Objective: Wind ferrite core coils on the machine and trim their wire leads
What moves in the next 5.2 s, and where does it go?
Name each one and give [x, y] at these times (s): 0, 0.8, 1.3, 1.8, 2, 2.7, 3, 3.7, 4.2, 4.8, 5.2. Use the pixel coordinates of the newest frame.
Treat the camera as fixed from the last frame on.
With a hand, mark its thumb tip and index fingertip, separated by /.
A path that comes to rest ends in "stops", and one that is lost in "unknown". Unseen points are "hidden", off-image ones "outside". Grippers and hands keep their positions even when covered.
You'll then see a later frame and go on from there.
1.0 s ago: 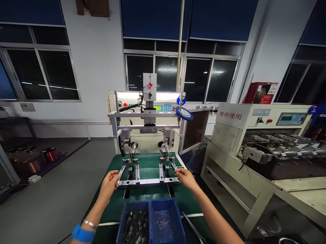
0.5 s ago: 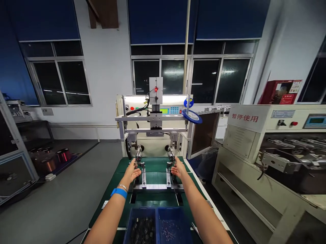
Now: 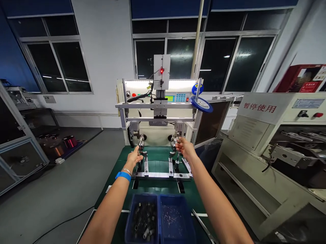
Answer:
copper-wound ferrite coil: [176, 145] outside outside stops
copper-wound ferrite coil: [140, 155] [141, 155] outside outside stops
dark ferrite core: hidden hidden hidden [151, 219] [154, 221] [177, 154] [177, 153] [178, 157] [177, 158] [177, 162] [177, 162]
dark ferrite core: hidden hidden hidden hidden hidden [137, 203] [141, 196] [141, 198] [136, 199] [131, 197] [134, 195]
left hand: [138, 147]/[139, 150] [140, 147]/[141, 151] outside outside [136, 222]/[139, 220] [138, 202]/[139, 197] [145, 197]/[145, 192] [143, 201]/[146, 194] [139, 201]/[141, 195] [134, 200]/[135, 194] [135, 195]/[134, 190]
right hand: [178, 137]/[175, 140] outside [144, 209]/[141, 209] [152, 224]/[148, 217] [153, 231]/[151, 222] [177, 152]/[180, 152] [177, 153]/[179, 152] [177, 156]/[179, 156] [177, 155]/[180, 156] [194, 189]/[190, 183] [196, 206]/[192, 197]

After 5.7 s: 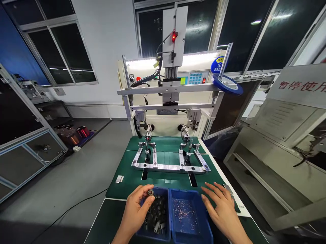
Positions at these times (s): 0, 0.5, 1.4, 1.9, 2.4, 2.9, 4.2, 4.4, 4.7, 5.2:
dark ferrite core: [150, 193] [145, 140] [146, 141] [146, 144] [147, 146] [148, 152] stops
small grey sleeve: hidden hidden hidden hidden hidden hidden hidden hidden [159, 222] [170, 208]
left hand: [152, 194]/[154, 186] [147, 139]/[145, 139] [147, 141]/[145, 142] [146, 143]/[146, 143] [146, 145]/[146, 146] [152, 183]/[157, 181] [146, 141]/[146, 141] stops
right hand: [201, 194]/[199, 189] [195, 197]/[193, 192] [201, 198]/[198, 194] [203, 197]/[199, 194] [202, 198]/[198, 195] [191, 214]/[183, 212] [157, 221]/[160, 221] [157, 217]/[158, 222] [159, 223]/[158, 221] [172, 210]/[167, 207]

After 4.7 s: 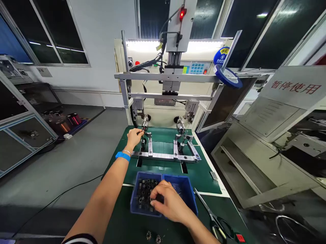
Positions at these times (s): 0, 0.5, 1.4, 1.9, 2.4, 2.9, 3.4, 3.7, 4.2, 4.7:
small grey sleeve: [152, 201] [163, 190] [191, 127] [185, 135] [183, 139] [183, 137] [182, 137] [183, 135] hidden hidden
left hand: [143, 131]/[142, 132] [143, 132]/[142, 132] [142, 134]/[142, 134] [142, 135]/[142, 134] [142, 135]/[141, 134] [143, 135]/[140, 133] [143, 133]/[140, 131] [143, 132]/[141, 130] [92, 208]/[96, 189] [88, 216]/[79, 205]
right hand: [152, 202]/[151, 201] [165, 191]/[161, 189] [187, 127]/[189, 128] [183, 135]/[185, 136] [181, 138]/[183, 138] [181, 138]/[183, 137] [181, 136]/[183, 136] [181, 134]/[182, 135] [253, 237]/[250, 232] [218, 243]/[217, 236]

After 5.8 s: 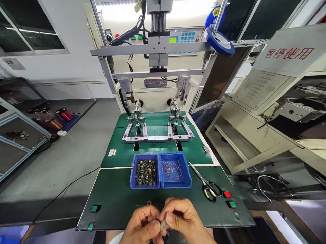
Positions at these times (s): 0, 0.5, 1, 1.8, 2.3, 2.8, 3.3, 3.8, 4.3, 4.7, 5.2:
copper-wound ferrite coil: [162, 228] [167, 226] [127, 214] [140, 204] [151, 209] [153, 215] [153, 216] [156, 218] [163, 220] [169, 217] [171, 204]
small grey sleeve: [164, 224] [165, 224] [155, 180] hidden hidden hidden hidden hidden hidden hidden hidden
left hand: [159, 222]/[162, 222] [160, 227]/[164, 224] [122, 215]/[131, 210] [132, 203]/[133, 197] [144, 210]/[146, 206] [147, 213]/[150, 210] [152, 223]/[153, 199] [156, 233]/[155, 199] [166, 221]/[168, 237] [177, 215]/[175, 231] [181, 202]/[181, 209]
right hand: [167, 216]/[161, 225] [171, 227]/[170, 223] [160, 187]/[160, 182] [143, 203]/[140, 192] [154, 204]/[147, 201] [154, 210]/[149, 212] [157, 214]/[151, 211] [159, 212]/[155, 218] [164, 213]/[162, 218] [173, 211]/[172, 218] [210, 189]/[206, 187]

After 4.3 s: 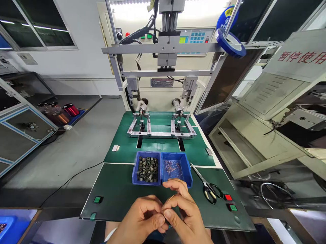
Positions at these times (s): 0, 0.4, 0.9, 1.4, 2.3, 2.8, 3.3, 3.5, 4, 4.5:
black and cream scissors: [206, 184] [206, 184] [208, 185] [218, 189] [198, 182] [198, 182] [197, 183] [197, 183] [208, 185] [207, 183]
copper-wound ferrite coil: [162, 216] [172, 213] [178, 201] [180, 191] [179, 173] [180, 173] [181, 173] [181, 173] [154, 182] [125, 183]
left hand: [167, 216]/[167, 231] [177, 211]/[175, 227] [182, 199]/[181, 206] [182, 188]/[180, 193] [184, 171]/[180, 175] [188, 170]/[183, 174] [189, 171]/[182, 175] [189, 171]/[181, 175] [153, 180]/[154, 187] [127, 182]/[129, 181]
right hand: [165, 208]/[163, 213] [173, 207]/[173, 213] [211, 190]/[207, 188] [221, 196]/[216, 189] [205, 191]/[197, 181] [202, 189]/[197, 182] [202, 191]/[196, 183] [200, 189]/[196, 183] [210, 188]/[207, 185] [152, 210]/[150, 196]

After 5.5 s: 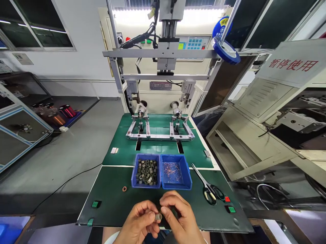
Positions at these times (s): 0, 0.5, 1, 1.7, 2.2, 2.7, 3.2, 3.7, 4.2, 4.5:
copper-wound ferrite coil: [158, 218] [148, 203] [135, 200] [155, 210] [159, 218] [161, 219] [165, 219] [166, 222] [167, 221] [169, 217]
small grey sleeve: [158, 217] [155, 193] [148, 182] hidden hidden hidden hidden hidden hidden hidden
left hand: [154, 211]/[156, 213] [144, 203]/[146, 203] [132, 195]/[133, 195] [151, 205]/[151, 204] [156, 213]/[166, 204] [167, 220]/[166, 227] [171, 229]/[163, 206] [167, 222]/[171, 218] [172, 221]/[169, 231] [170, 217]/[170, 225]
right hand: [164, 206]/[160, 208] [157, 194]/[155, 191] [146, 196]/[142, 189] [158, 215]/[152, 201] [161, 211]/[157, 214] [161, 211]/[161, 218] [167, 219]/[162, 213] [167, 215]/[164, 219] [170, 217]/[169, 221] [172, 210]/[169, 207]

